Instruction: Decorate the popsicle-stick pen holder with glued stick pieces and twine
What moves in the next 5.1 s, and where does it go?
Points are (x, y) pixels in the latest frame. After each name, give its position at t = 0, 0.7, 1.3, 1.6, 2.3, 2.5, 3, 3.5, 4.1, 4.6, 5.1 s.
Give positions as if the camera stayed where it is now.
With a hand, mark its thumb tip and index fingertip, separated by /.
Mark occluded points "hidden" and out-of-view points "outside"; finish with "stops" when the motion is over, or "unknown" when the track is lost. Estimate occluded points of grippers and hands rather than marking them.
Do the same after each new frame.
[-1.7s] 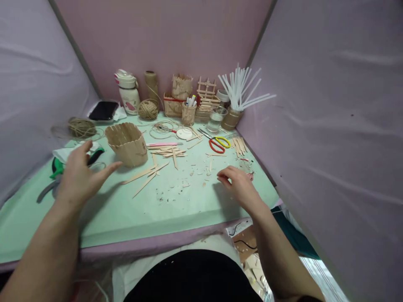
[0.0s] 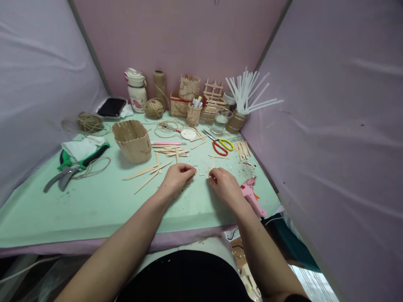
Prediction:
left hand: (197, 171)/(196, 173) (197, 169)/(195, 171) (199, 168)/(198, 169) (200, 169)/(197, 169) (202, 169)/(195, 167) (201, 168)/(193, 166) (203, 170)/(197, 169) (203, 171)/(195, 169) (194, 163)/(190, 162) (194, 164)/(190, 163) (198, 167)/(193, 166)
right hand: (213, 178)/(209, 177) (211, 177)/(208, 178) (204, 168)/(204, 165) (203, 168)/(204, 165) (202, 169)/(203, 165) (202, 168)/(202, 166) (202, 168)/(201, 171) (201, 169)/(200, 173) (213, 177)/(208, 179) (203, 173)/(199, 177) (199, 168)/(199, 170)

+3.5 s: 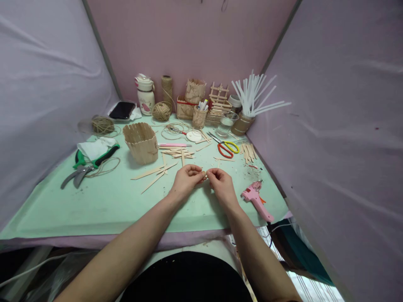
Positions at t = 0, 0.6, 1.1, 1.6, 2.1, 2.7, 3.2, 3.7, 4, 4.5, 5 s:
pink hot glue gun: (255, 199) (255, 199) (255, 199) (255, 199) (255, 199) (255, 199) (255, 199) (255, 199) (255, 199) (255, 195) (249, 179)
small wooden stick piece: (205, 174) (198, 167) (198, 168) (202, 171) (202, 171) (202, 171) (202, 171) (199, 168) (197, 168) (200, 167) (201, 168)
small wooden stick piece: hidden hidden hidden (205, 172) (204, 172) (204, 171) (204, 171) (204, 178) (205, 192) stops
left hand: (208, 172)/(201, 171) (200, 165)/(195, 164) (200, 165)/(195, 165) (203, 169)/(199, 168) (203, 169)/(198, 167) (204, 169)/(198, 168) (204, 170)/(199, 169) (200, 166)/(197, 167) (199, 165)/(195, 166) (202, 166)/(198, 166) (201, 166)/(199, 167)
right hand: (206, 171)/(206, 174) (219, 178)/(213, 181) (208, 175)/(205, 178) (204, 170)/(204, 172) (203, 168)/(204, 171) (203, 169)/(204, 171) (203, 169)/(204, 171) (206, 177)/(205, 180) (211, 186)/(203, 186) (252, 201)/(261, 194) (245, 184)/(238, 182)

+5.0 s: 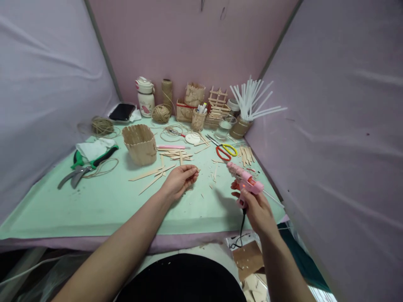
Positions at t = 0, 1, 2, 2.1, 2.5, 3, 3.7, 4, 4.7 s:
pink hot glue gun: (246, 182) (225, 186) (226, 186) (226, 186) (225, 187) (246, 188) (250, 197) stops
small wooden stick piece: (202, 195) (202, 195) (202, 195) (202, 195) (202, 195) (202, 195) (200, 198) (199, 198) (198, 173)
right hand: (241, 187)/(235, 184) (224, 187)/(217, 195) (224, 187)/(219, 197) (224, 187)/(219, 197) (224, 188)/(219, 198) (244, 194)/(243, 195) (206, 193)/(203, 196) (205, 192)/(203, 195) (201, 172)/(201, 172)

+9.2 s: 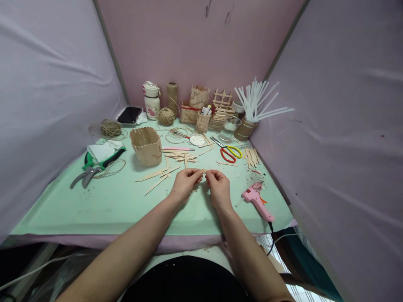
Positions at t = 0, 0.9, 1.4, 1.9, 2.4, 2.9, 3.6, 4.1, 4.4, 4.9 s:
left hand: (207, 170)/(204, 173) (206, 171)/(204, 174) (206, 171)/(204, 174) (204, 169)/(204, 174) (203, 170)/(201, 173) (205, 171)/(203, 175) (204, 172)/(202, 175) (204, 172)/(202, 176) (204, 172)/(203, 175) (198, 174)/(197, 176)

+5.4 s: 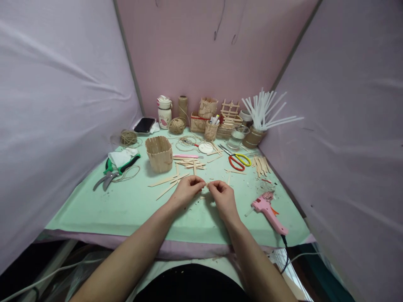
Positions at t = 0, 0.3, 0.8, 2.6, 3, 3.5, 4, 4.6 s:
pink hot glue gun: (267, 211) (267, 211) (267, 211) (270, 211) (247, 221) (235, 212) (218, 212) (216, 210)
small wooden stick piece: (206, 185) (206, 185) (206, 185) (195, 216) (196, 220) (182, 184) stops
small wooden stick piece: (208, 185) (207, 185) (207, 185) (197, 215) (198, 219) (184, 184) stops
left hand: (208, 183)/(205, 185) (207, 183)/(205, 186) (207, 183)/(205, 186) (186, 217)/(195, 219) (189, 218)/(193, 223) (179, 185)/(179, 186) stops
right hand: (208, 184)/(208, 188) (208, 184)/(208, 187) (209, 183)/(208, 188) (271, 217)/(256, 218) (251, 227)/(248, 244) (234, 224)/(225, 220) (215, 223)/(206, 202) (213, 222)/(205, 204)

